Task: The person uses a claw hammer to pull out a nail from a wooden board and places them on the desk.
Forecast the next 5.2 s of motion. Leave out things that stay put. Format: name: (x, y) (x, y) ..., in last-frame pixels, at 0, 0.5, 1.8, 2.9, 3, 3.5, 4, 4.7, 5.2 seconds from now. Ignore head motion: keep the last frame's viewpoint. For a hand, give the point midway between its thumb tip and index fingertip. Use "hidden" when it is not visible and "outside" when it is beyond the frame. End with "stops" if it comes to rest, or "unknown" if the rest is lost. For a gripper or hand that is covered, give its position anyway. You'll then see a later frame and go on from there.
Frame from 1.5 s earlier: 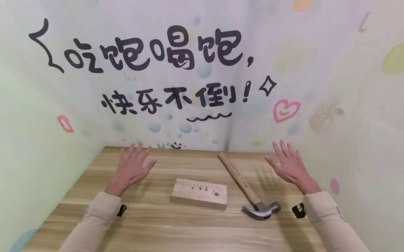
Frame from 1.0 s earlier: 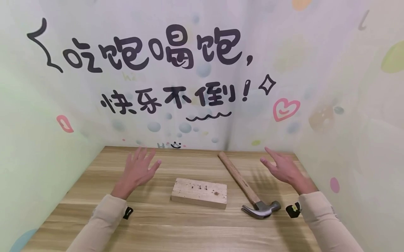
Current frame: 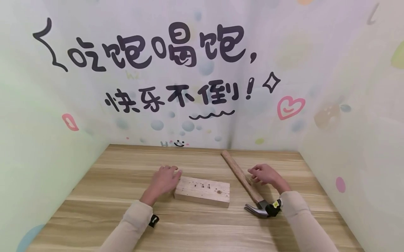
claw hammer with wooden handle: (248, 185) (247, 184) (247, 183) (261, 180) (261, 179) (264, 175) (265, 173) (254, 169) (225, 170)
wooden board: (203, 191) (203, 191) (203, 190) (205, 191) (205, 191) (206, 190) (209, 193) (212, 199) (212, 199)
left hand: (179, 169) (184, 174) (183, 175) (186, 174) (185, 175) (188, 173) (192, 171) (203, 170) (205, 170)
right hand: (248, 171) (243, 177) (243, 178) (252, 170) (252, 170) (256, 163) (258, 165) (245, 170) (214, 171)

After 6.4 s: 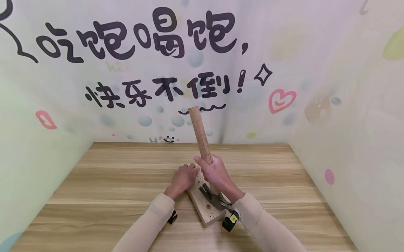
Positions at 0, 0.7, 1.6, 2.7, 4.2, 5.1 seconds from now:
claw hammer with wooden handle: (208, 163) (209, 163) (215, 165) (228, 172) (232, 159) (229, 158)
left hand: (196, 168) (196, 168) (196, 167) (196, 167) (196, 171) (203, 186)
right hand: (197, 162) (198, 163) (204, 165) (215, 175) (222, 158) (218, 157)

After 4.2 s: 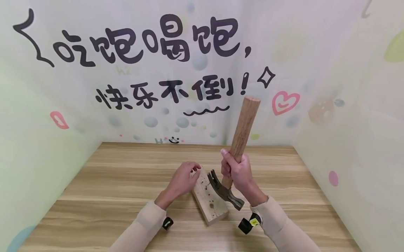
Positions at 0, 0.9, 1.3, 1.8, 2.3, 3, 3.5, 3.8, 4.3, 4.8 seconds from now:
claw hammer with wooden handle: (235, 158) (232, 156) (231, 157) (229, 160) (228, 164) (225, 165) (225, 164) (223, 164) (218, 165) (207, 163)
small metal nail: (210, 176) (206, 176) (204, 177) (198, 170) (180, 177) (174, 186) hidden hidden hidden hidden
left hand: (200, 170) (207, 185) (206, 184) (199, 175) (180, 181) (173, 190) (178, 186) (189, 170) (195, 168) (195, 170)
right hand: (225, 157) (221, 156) (220, 157) (219, 160) (217, 163) (215, 167) (215, 167) (211, 167) (207, 167) (197, 163)

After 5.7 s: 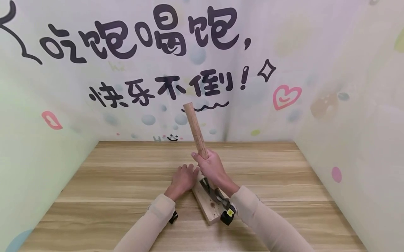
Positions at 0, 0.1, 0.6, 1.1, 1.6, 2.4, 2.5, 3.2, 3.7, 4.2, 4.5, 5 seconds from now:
claw hammer with wooden handle: (205, 158) (204, 158) (206, 159) (217, 165) (227, 170) (229, 165) (230, 164) (233, 160) stops
left hand: (195, 169) (194, 169) (194, 169) (195, 168) (195, 167) (195, 167) (195, 168) (200, 168) (212, 182) (214, 187) (214, 187) (211, 185)
right hand: (195, 157) (194, 158) (196, 159) (206, 166) (214, 172) (217, 168) (217, 167) (220, 162) (222, 162) (223, 162) stops

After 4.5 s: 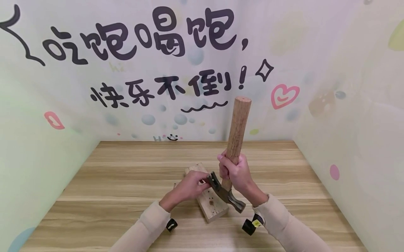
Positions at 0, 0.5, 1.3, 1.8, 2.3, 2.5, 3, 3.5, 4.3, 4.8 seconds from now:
claw hammer with wooden handle: (232, 156) (231, 158) (225, 164) (222, 165) (222, 165) (222, 165) (221, 164) (214, 161) (196, 154) (198, 151)
small metal nail: (209, 177) (208, 178) (191, 175) (173, 185) (174, 185) (174, 185) hidden hidden hidden hidden
left hand: (212, 185) (210, 183) (192, 178) (171, 185) (169, 187) (169, 187) (178, 176) (192, 167) stops
right hand: (220, 160) (219, 163) (214, 168) (210, 170) (210, 170) (210, 170) (209, 171) (203, 166) (188, 156) (189, 153)

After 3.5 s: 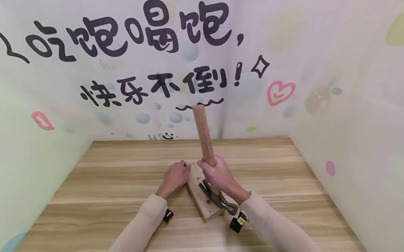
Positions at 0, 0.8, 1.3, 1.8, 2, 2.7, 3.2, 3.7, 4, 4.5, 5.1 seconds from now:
claw hammer with wooden handle: (210, 161) (192, 154) (194, 151) (196, 150) (200, 152) (219, 161) (218, 161) (219, 157) (222, 155) (227, 154) (228, 155)
left hand: (188, 166) (188, 168) (188, 167) (188, 166) (189, 165) (190, 165) (190, 165) (190, 165) (190, 166) (187, 168) (198, 176)
right hand: (199, 166) (183, 155) (184, 152) (187, 153) (190, 155) (206, 164) (205, 163) (206, 161) (209, 159) (215, 159) (215, 160)

